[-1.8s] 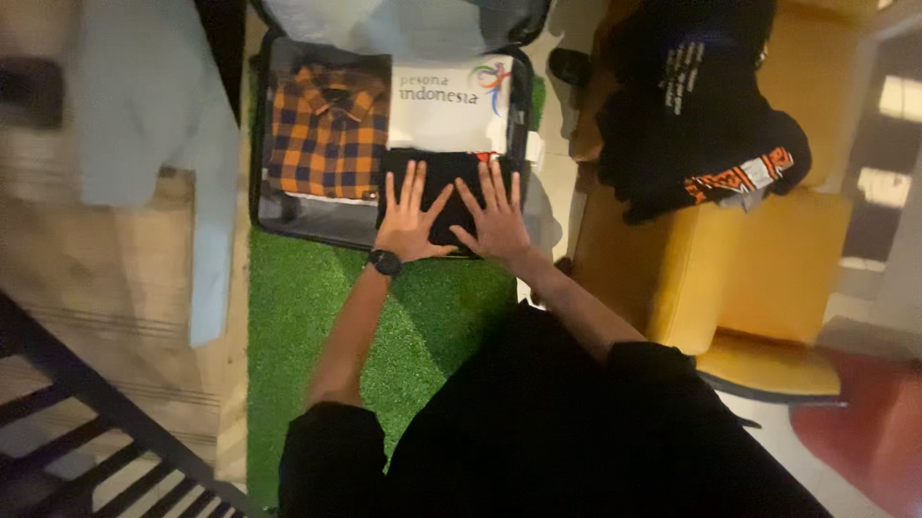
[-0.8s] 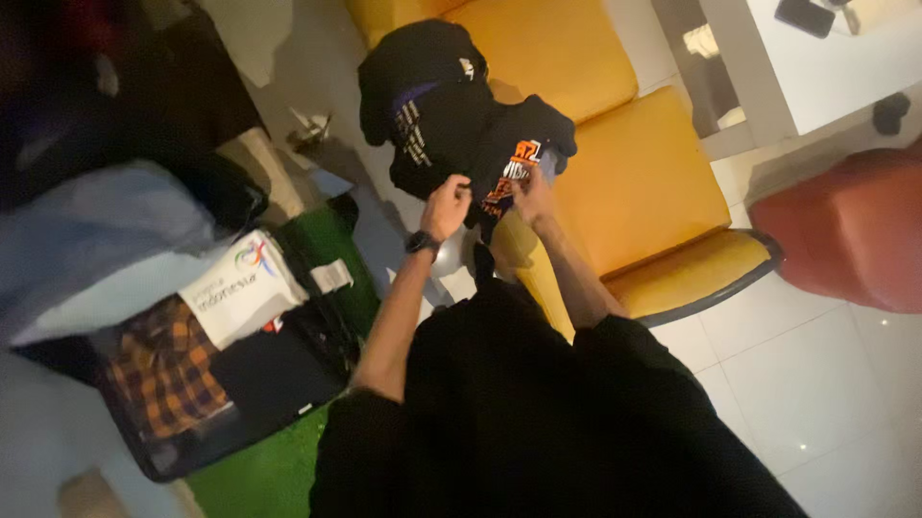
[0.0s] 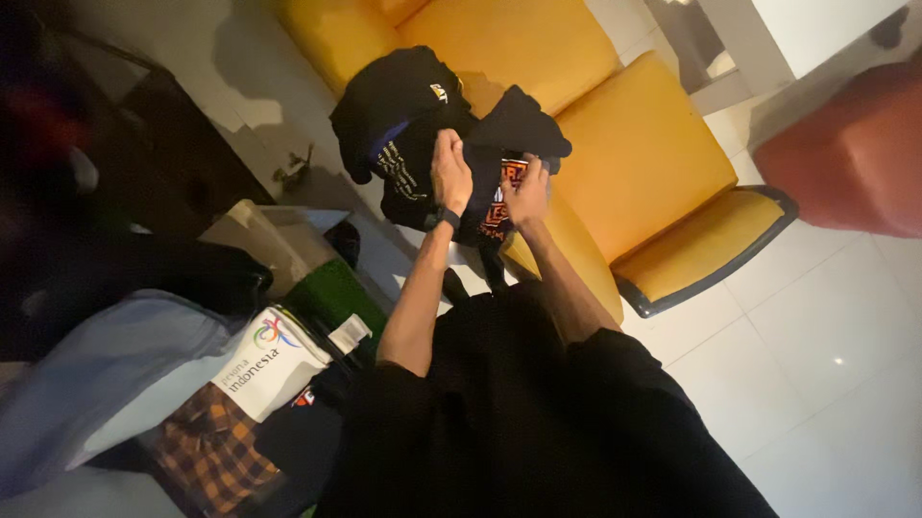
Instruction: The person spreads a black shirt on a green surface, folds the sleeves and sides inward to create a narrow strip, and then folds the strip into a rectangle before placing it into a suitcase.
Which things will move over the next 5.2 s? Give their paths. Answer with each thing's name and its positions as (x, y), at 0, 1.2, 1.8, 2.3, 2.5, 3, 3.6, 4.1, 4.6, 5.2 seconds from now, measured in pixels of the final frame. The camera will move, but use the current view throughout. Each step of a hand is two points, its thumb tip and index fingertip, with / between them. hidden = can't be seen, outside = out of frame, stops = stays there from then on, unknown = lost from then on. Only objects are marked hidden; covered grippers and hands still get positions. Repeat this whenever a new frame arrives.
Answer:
black t-shirt with small white text: (439, 173) (403, 277) (423, 507) outside outside outside outside outside outside outside
left hand: (459, 142)/(458, 140) (368, 287)/(363, 258) outside outside outside outside outside outside outside outside
right hand: (507, 182)/(525, 160) (402, 317)/(394, 271) outside outside outside outside outside outside outside outside

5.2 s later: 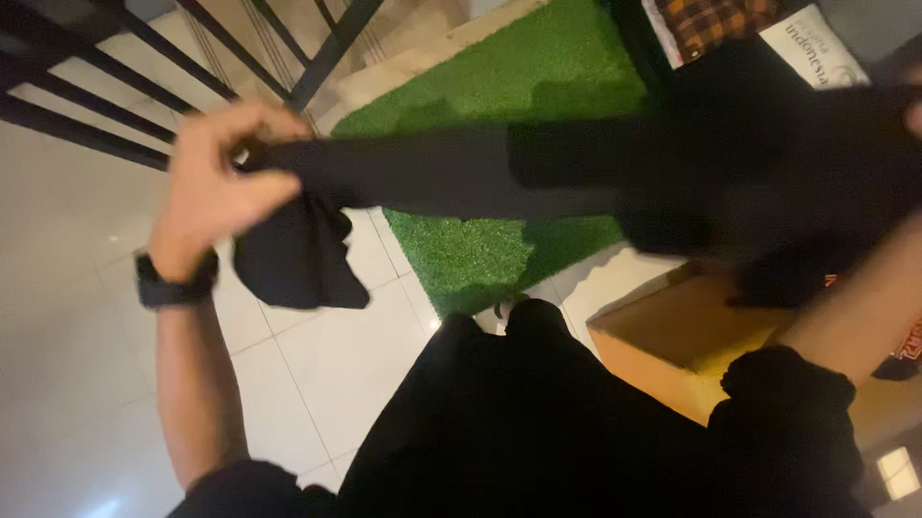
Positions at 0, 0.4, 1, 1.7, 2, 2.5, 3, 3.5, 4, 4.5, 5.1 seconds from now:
black t-shirt with small white text: (555, 173) (540, 104) (501, 121) (494, 132) (501, 170) (500, 169) (514, 160) (513, 166) (502, 170) (503, 183) (509, 173)
left hand: (302, 166)/(303, 138) outside (413, 173)/(386, 167) (412, 166)/(402, 160) (417, 239)/(418, 240) (392, 152)/(399, 158) (395, 80)/(393, 86) (391, 37)/(402, 47) (405, 70)/(411, 54) (398, 133)/(410, 114) (398, 130)/(400, 110)
right hand: (852, 92)/(842, 88) outside (525, 230)/(538, 247) (547, 277)/(545, 275) (575, 314)/(578, 326) (477, 303)/(472, 311) (451, 272)/(446, 283) (430, 266)/(439, 275) (425, 271)/(429, 293) (418, 271)/(422, 297) (497, 179)/(500, 183)

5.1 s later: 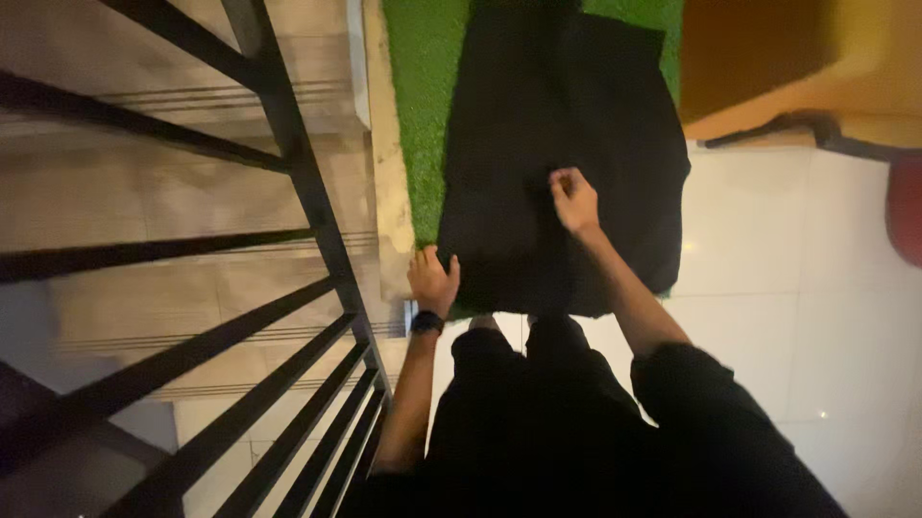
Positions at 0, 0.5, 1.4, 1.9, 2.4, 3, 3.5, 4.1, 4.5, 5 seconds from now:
black t-shirt with small white text: (559, 165) (556, 152) (539, 132) (542, 137) (548, 128) (519, 144) (515, 150) (518, 143) (526, 137) (522, 131)
left hand: (456, 259)/(436, 247) (527, 289)/(511, 271) (475, 265)/(464, 253) (513, 266)/(466, 225) (474, 247)/(446, 226) (373, 253)/(367, 256) (361, 224)/(345, 217) (416, 255)/(382, 259) (376, 242)/(383, 255) (393, 251)/(373, 260)
right hand: (556, 180)/(557, 178) outside (503, 207)/(495, 178) (632, 8)/outside (501, 151)/(492, 119) (444, 270)/(422, 254) (452, 285)/(426, 272) (392, 225)/(367, 210) (373, 197)/(369, 180) (384, 196)/(356, 166)

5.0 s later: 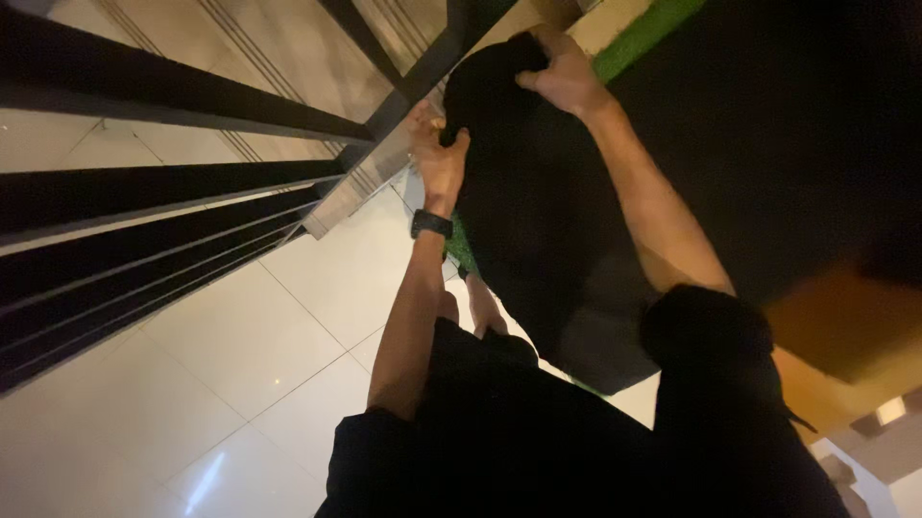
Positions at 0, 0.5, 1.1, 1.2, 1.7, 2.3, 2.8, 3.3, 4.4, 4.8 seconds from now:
black t-shirt with small white text: (684, 180) (687, 201) (688, 204) (687, 204) (679, 202) (672, 206) (676, 217) (660, 227) (665, 231) (661, 218)
left hand: (462, 128)/(436, 113) (514, 252)/(526, 222) (472, 209)/(467, 172) (475, 211)/(469, 175) (463, 215)/(470, 201) (473, 202)/(467, 182) (460, 219)/(476, 196) (456, 210)/(477, 192) (497, 205)/(517, 180) (485, 225)/(543, 156)
right hand: (520, 76)/(533, 18) (598, 199)/(590, 190) (568, 121)/(578, 132) (558, 119)/(574, 136) (563, 102)/(570, 115) (600, 152)/(609, 157) (590, 187)/(607, 192) (559, 226)/(566, 240) (541, 248)/(544, 255) (537, 268)/(542, 271)

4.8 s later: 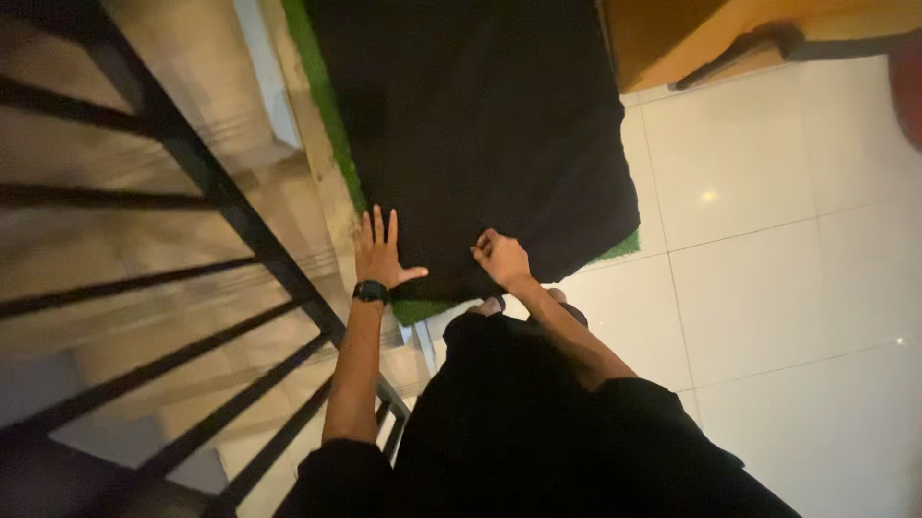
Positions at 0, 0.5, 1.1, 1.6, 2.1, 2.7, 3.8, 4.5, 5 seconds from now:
black t-shirt with small white text: (475, 129) (467, 109) (474, 107) (465, 90) (468, 88) (472, 84) (457, 81) (472, 95) (472, 98)
left hand: (426, 273)/(390, 209) (453, 278)/(428, 209) (515, 252)/(500, 191) (555, 226)/(558, 183) (571, 229)/(594, 195) (573, 226)/(594, 192) (437, 224)/(440, 186) stops
right hand: (473, 249)/(482, 244) (538, 255)/(546, 220) (534, 194)/(529, 159) (577, 161)/(586, 122) (548, 12)/outside outside (321, 51)/(305, 10) (395, 151)/(371, 122) outside

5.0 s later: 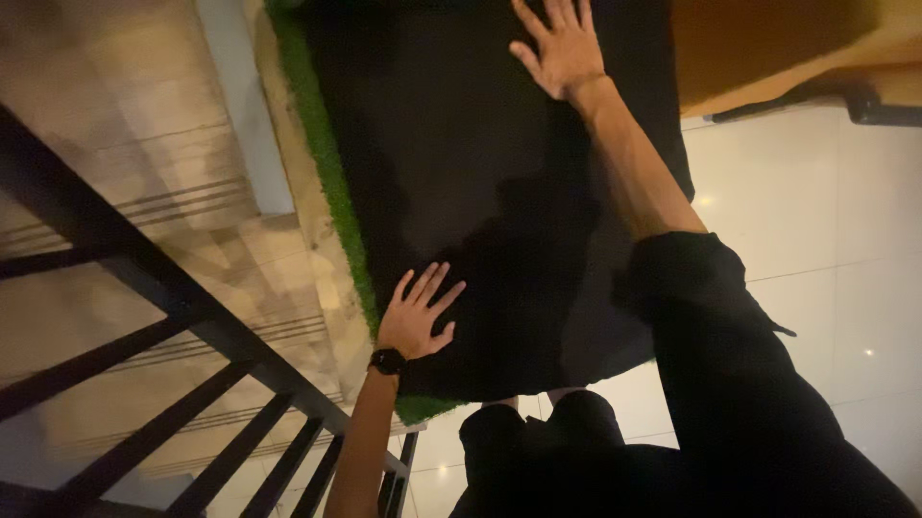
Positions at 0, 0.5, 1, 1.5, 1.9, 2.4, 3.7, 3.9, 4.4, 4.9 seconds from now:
black t-shirt with small white text: (504, 180) (504, 174) (492, 158) (499, 147) (524, 151) (547, 178) (513, 163) (518, 170) (536, 171) (526, 182)
left hand: (453, 321)/(462, 282) (465, 299)/(468, 268) (679, 189)/(679, 171) (679, 199)/(689, 178) (743, 203)/(757, 178) (757, 224)/(797, 223) (662, 192)/(650, 184) (657, 192)/(658, 175) (653, 217)/(640, 189) (592, 231)/(598, 201)
right hand: (510, 48)/(515, 5) (671, 208)/(682, 196) (638, 281)/(622, 275) (704, 282)/(692, 275) (763, 274)/(745, 263) (755, 324)/(763, 311) (684, 316)/(674, 326) (687, 319)/(678, 328) (677, 330)/(696, 330) (595, 333)/(594, 324)

